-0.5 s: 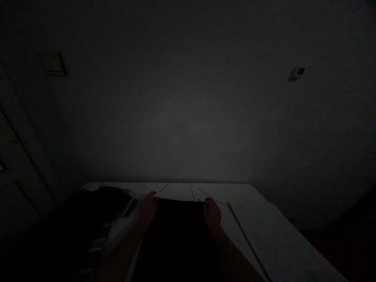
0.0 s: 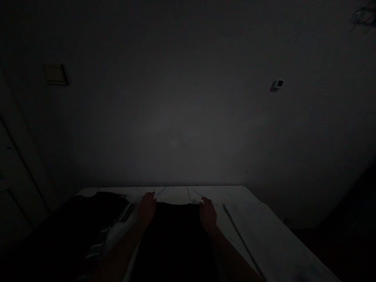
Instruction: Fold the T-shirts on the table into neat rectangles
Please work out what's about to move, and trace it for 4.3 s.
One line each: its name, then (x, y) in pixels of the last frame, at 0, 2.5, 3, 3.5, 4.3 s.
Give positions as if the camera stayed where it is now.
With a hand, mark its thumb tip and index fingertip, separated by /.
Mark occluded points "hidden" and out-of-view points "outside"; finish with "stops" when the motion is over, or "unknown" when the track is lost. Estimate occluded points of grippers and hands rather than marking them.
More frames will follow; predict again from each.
black T-shirt: (176, 239) (176, 257) (179, 271) outside (246, 233)
left hand: (154, 200)/(156, 196) (132, 273)/(130, 270) unknown
right hand: (202, 204)/(201, 199) outside/(218, 269) outside (209, 263)/(208, 266) (278, 215)/(270, 207)

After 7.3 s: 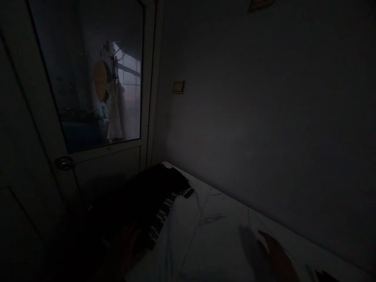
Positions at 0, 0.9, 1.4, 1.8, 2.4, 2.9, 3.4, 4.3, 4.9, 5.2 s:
black T-shirt: (135, 205) (136, 195) (166, 209) outside (245, 271) (237, 249) (231, 229) (227, 257) (231, 275) (229, 276)
left hand: (139, 247)/(140, 233) (125, 196)/(124, 194) (195, 262)/(200, 241) unknown
right hand: (259, 239)/(253, 229) (180, 169)/(178, 168) (225, 175)/(221, 174) outside/(296, 271) (285, 243)/(283, 235) (268, 229)/(268, 230) (269, 218)/(270, 219) outside outside unknown

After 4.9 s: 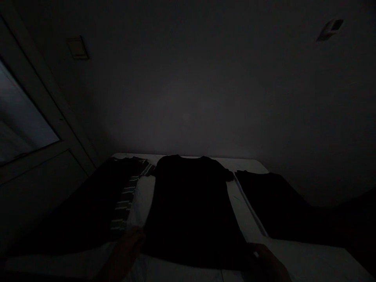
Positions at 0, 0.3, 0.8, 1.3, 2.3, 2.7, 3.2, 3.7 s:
black T-shirt: (191, 210) (193, 209) (190, 197) (188, 192) (191, 192) (191, 205) (199, 207) (200, 213)
left hand: (141, 241)/(146, 241) (139, 256)/(145, 251) (161, 169)/(157, 166) (146, 163)/(147, 163) (167, 166)/(172, 163) (144, 237)/(142, 231) (151, 252)/(157, 239) (152, 261)/(163, 245)

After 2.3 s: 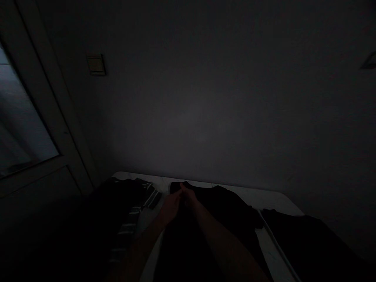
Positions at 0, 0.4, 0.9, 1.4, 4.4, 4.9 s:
black T-shirt: (209, 239) (209, 258) (220, 265) (225, 279) (219, 242) (222, 260)
left hand: (179, 197)/(183, 193) outside outside outside unknown
right hand: (179, 183)/(177, 190) (179, 193)/(181, 193) (192, 188)/(192, 185) unknown

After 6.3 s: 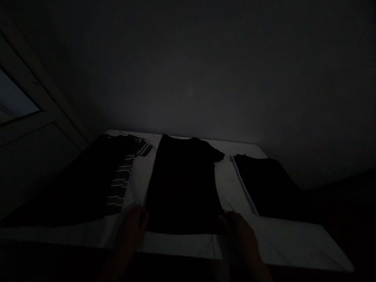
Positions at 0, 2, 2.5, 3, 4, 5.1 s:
black T-shirt: (184, 184) (182, 181) (176, 189) (176, 190) (175, 174) (175, 176)
left hand: (146, 212)/(146, 215) (214, 143)/(211, 142) unknown

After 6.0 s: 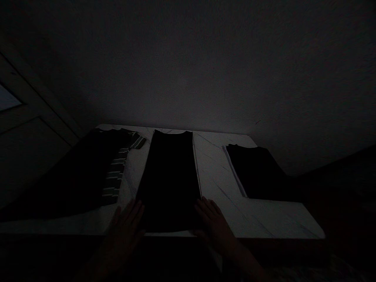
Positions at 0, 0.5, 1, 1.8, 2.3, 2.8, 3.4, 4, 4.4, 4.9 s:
left hand: (143, 228)/(146, 207) (186, 189)/(187, 185) (190, 190)/(191, 184) (191, 196)/(192, 188) (192, 211)/(197, 206) (189, 219)/(191, 221) (189, 246)/(195, 232) (152, 227)/(153, 229) (147, 225)/(150, 230) (148, 225)/(153, 226)
right hand: (197, 229)/(193, 207) (200, 225)/(194, 217) (204, 224)/(197, 215) (208, 229)/(200, 215) (206, 230)/(198, 218) (204, 235)/(195, 226) (193, 210)/(190, 193) (183, 224)/(181, 223) (186, 221)/(182, 223) (185, 223)/(185, 224)

